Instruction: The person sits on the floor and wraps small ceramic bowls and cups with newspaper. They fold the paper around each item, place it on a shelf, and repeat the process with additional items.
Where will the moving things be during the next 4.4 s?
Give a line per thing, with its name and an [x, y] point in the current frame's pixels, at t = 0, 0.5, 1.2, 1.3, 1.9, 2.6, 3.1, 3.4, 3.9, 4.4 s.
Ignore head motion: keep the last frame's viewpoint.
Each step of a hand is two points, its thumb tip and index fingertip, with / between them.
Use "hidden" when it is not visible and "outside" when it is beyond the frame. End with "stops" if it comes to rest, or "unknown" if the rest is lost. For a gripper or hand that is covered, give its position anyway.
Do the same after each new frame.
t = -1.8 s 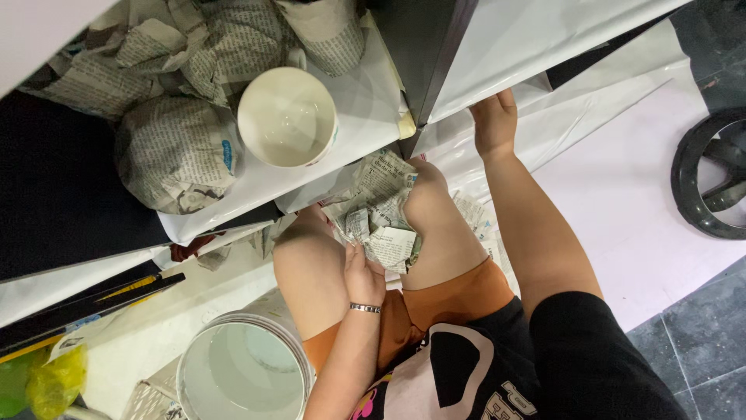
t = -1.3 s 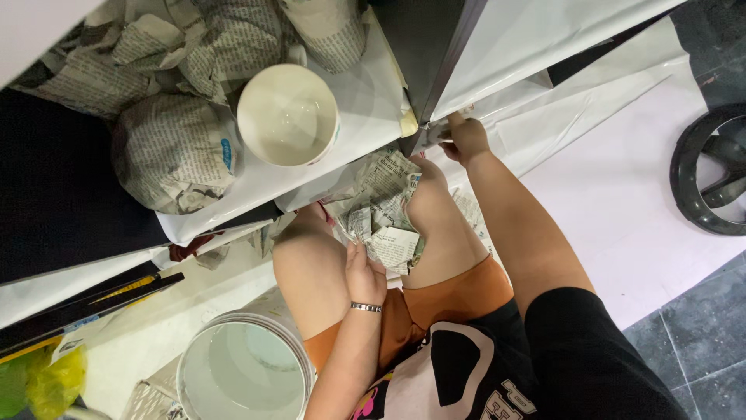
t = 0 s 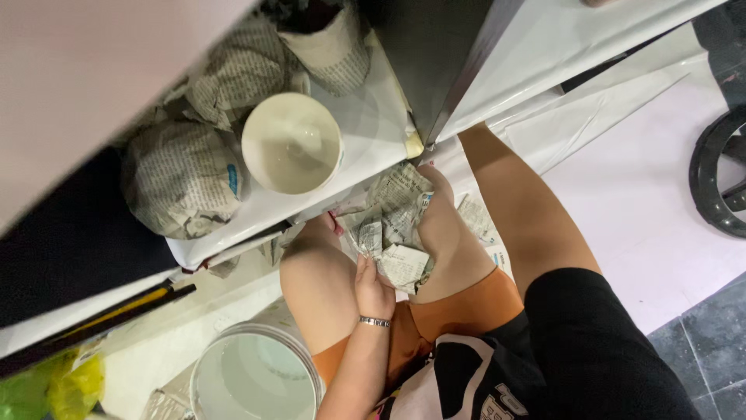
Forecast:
newspaper sheet with colour photos and red headline: [390, 228] [389, 235] [381, 231] [386, 231] [413, 278] [401, 342] [446, 300] [453, 297] [438, 287] [444, 307]
left hand: [370, 259]/[371, 242] [374, 262]/[372, 242] [372, 267]/[374, 252] [372, 267]/[373, 250] [379, 300]/[383, 276] [436, 393]/[433, 369] [429, 366]/[409, 322] [459, 363]/[445, 319] [382, 318]/[402, 301] [395, 350]/[418, 340]
right hand: [428, 91]/[432, 84] [406, 97]/[409, 81] [482, 186]/[495, 160] [487, 203]/[496, 180] [456, 327]/[455, 326] [469, 369]/[450, 364] [514, 301]/[506, 301] [498, 335]/[479, 304] [491, 322]/[472, 315] [490, 338]/[471, 319]

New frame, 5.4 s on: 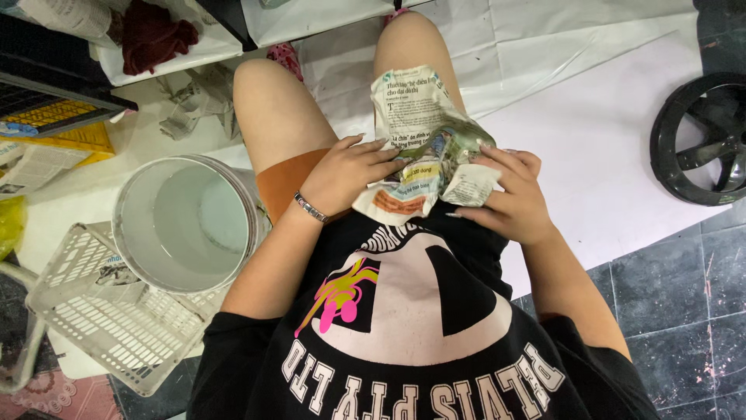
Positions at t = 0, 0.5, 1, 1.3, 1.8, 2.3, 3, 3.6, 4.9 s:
newspaper sheet with colour photos and red headline: [425, 146] [428, 147] [422, 170] [428, 155] [418, 138] [420, 129] [413, 126] [423, 130] [424, 124]
left hand: [376, 176]/[403, 160] [382, 196]/[410, 179] [388, 187]/[394, 186] [378, 155]/[382, 168] [376, 155]/[379, 154] [372, 139]/[361, 101] [426, 152]/[425, 108] [439, 172]/[430, 107] [416, 177]/[414, 120]
right hand: [458, 214]/[467, 192] [476, 189]/[469, 173] [463, 216]/[456, 183] [472, 170]/[467, 159] [464, 130]/[466, 131] [462, 145]/[456, 142] [460, 135]/[476, 108] [448, 104]/[450, 75] [427, 189]/[427, 150]

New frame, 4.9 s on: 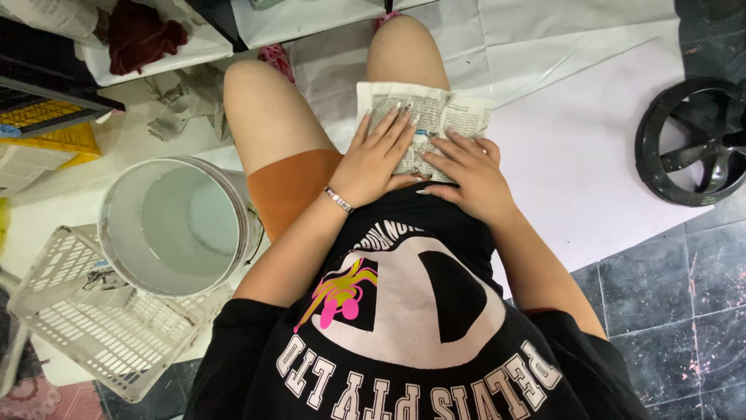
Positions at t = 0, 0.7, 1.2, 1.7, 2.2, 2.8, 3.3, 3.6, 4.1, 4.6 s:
newspaper sheet with colour photos and red headline: [422, 128] [432, 122] [425, 126] [421, 131] [414, 130] [417, 132] [427, 140] [405, 147] [418, 159] [430, 163]
left hand: [414, 181]/[412, 124] [402, 164]/[408, 132] [397, 159]/[411, 131] [416, 190]/[419, 156] [435, 170]/[438, 124] [432, 176]/[442, 127] [439, 161]/[437, 115] [437, 178]/[449, 132] [436, 201]/[424, 109] [389, 212]/[404, 180]
right hand: [425, 192]/[425, 154] [437, 159]/[432, 146] [450, 160]/[440, 153] [447, 176]/[435, 167] [459, 166]/[460, 134] [444, 173]/[467, 121] [480, 164]/[488, 137] [455, 254]/[432, 232] [462, 167]/[432, 159] [459, 203]/[458, 190]

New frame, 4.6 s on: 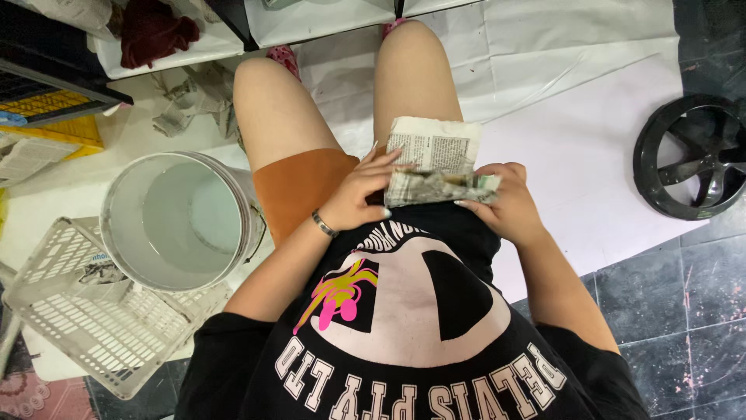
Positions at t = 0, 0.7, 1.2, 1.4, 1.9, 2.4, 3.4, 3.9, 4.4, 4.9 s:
newspaper sheet with colour photos and red headline: [435, 166] [428, 155] [422, 151] [426, 152] [430, 157] [427, 160] outside hidden hidden hidden
left hand: [394, 212]/[410, 180] [398, 142]/[387, 154] [442, 171]/[452, 137] [439, 169]/[435, 121] [417, 152]/[403, 107] [393, 140]/[374, 112] [393, 109]/[379, 98] [390, 109]/[376, 98] [387, 120]/[386, 116] [350, 109]/[356, 98]
right hand: [462, 206]/[461, 194] [453, 152]/[469, 158] [455, 152]/[456, 133] [456, 149]/[456, 128] [452, 150]/[462, 125] [459, 160]/[464, 141] outside outside [460, 24]/[456, 3] outside

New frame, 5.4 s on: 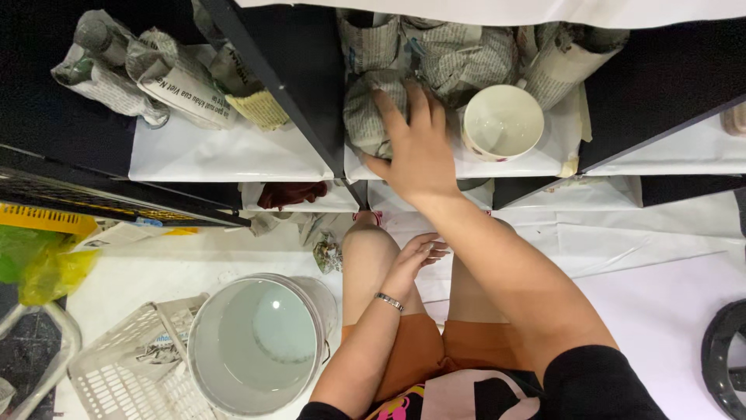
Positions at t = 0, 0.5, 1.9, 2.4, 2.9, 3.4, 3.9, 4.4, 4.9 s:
newspaper wrapping sheet with blue logo: [387, 114] [386, 143] [433, 248] [425, 242] [419, 241] [439, 253] [431, 235] [428, 230] [430, 228]
small cream ceramic bowl: hidden hidden hidden hidden [434, 264] [431, 263] [477, 191] [463, 179] [451, 169]
left hand: [426, 247]/[438, 236] [426, 241]/[440, 237] [414, 250]/[421, 229] [408, 241]/[409, 227] [383, 229]/[402, 224] [392, 236]/[409, 245] [376, 224]/[400, 216] [375, 223]/[398, 215] [378, 218]/[402, 212]
right hand: [367, 160]/[381, 93] [369, 195]/[394, 135] [431, 263]/[447, 240] [443, 277]/[453, 278] [443, 280]/[449, 253] [447, 263]/[447, 254] [485, 199]/[493, 182] [472, 158]/[460, 160] [464, 159]/[456, 163]

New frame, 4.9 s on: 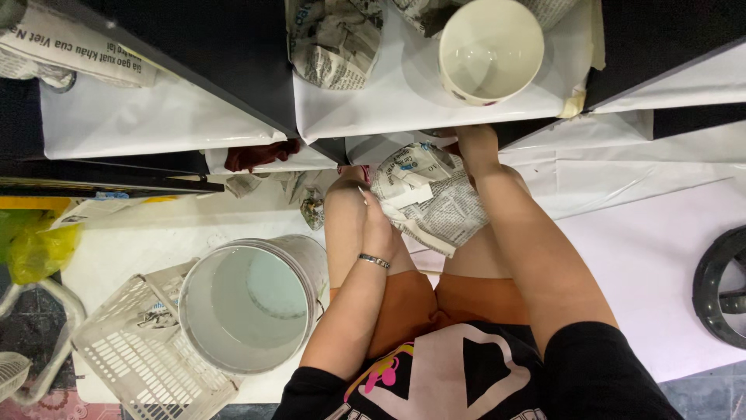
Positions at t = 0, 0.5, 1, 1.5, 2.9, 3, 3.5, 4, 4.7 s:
newspaper wrapping sheet with blue logo: [424, 196] [436, 233] [471, 301] [516, 373] [485, 309] [505, 305] [484, 277] [479, 285] [468, 268]
left hand: [367, 191]/[393, 180] [377, 202]/[405, 196] [456, 296]/[436, 247] [471, 347]/[478, 336] [458, 353]/[483, 314] [439, 344]/[468, 307] [445, 289]/[450, 286] [444, 291]/[444, 286] [428, 257]/[425, 254]
right hand: [458, 115]/[450, 120] [452, 241]/[462, 178] [511, 290]/[516, 263] [570, 333]/[576, 316] [519, 321]/[513, 310] [531, 308]/[525, 297] [520, 281]/[513, 275] [519, 287]/[516, 276] [514, 261]/[517, 243]

